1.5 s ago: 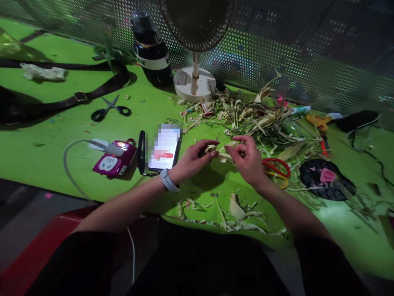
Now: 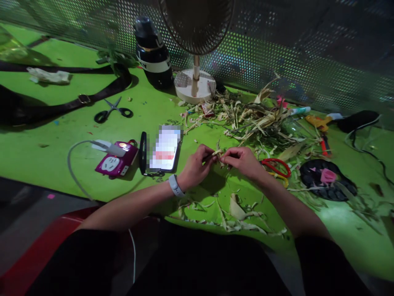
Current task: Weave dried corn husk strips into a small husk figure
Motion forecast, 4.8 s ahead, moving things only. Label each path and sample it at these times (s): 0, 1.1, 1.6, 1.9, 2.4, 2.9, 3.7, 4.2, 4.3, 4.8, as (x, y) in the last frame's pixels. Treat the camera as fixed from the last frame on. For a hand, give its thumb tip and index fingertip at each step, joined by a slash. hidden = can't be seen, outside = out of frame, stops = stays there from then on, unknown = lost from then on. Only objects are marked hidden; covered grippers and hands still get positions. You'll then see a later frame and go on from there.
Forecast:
woven corn husk figure: (219, 156) (223, 162) (223, 165) (225, 171) (218, 157) (208, 143) (205, 147) (213, 148) (212, 149) (209, 152)
left hand: (216, 158)/(214, 156) (220, 165)/(223, 162) (223, 168)/(225, 170) (226, 172)/(227, 176) (225, 163)/(226, 162) (214, 148)/(218, 144) (215, 147)/(216, 143) (215, 148)/(219, 149) (217, 152)/(218, 148) (213, 155)/(215, 155)
right hand: (221, 159)/(222, 163) (221, 152)/(227, 160) (221, 150)/(230, 158) (222, 145)/(228, 152) (233, 138)/(230, 159) (228, 147)/(229, 158) (208, 178)/(214, 180) (221, 149)/(224, 157) (220, 152)/(223, 160) (225, 160)/(231, 166)

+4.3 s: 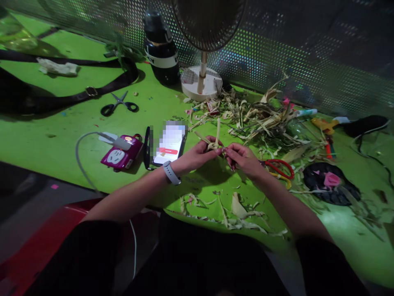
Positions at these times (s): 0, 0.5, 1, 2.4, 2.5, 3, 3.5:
woven corn husk figure: (216, 146) (214, 150) (224, 176) (224, 157) (218, 147) (214, 144) (215, 142)
left hand: (221, 150)/(223, 146) (217, 153)/(219, 153) (233, 173)/(229, 187) (226, 155)/(225, 161) (221, 146)/(223, 150) (218, 145)/(219, 145) (219, 146)/(223, 142)
right hand: (225, 150)/(227, 158) (229, 158)/(235, 165) (219, 159)/(227, 170) (242, 135)/(243, 148) (246, 134)/(243, 147) (213, 165)/(216, 175) (231, 157)/(237, 169)

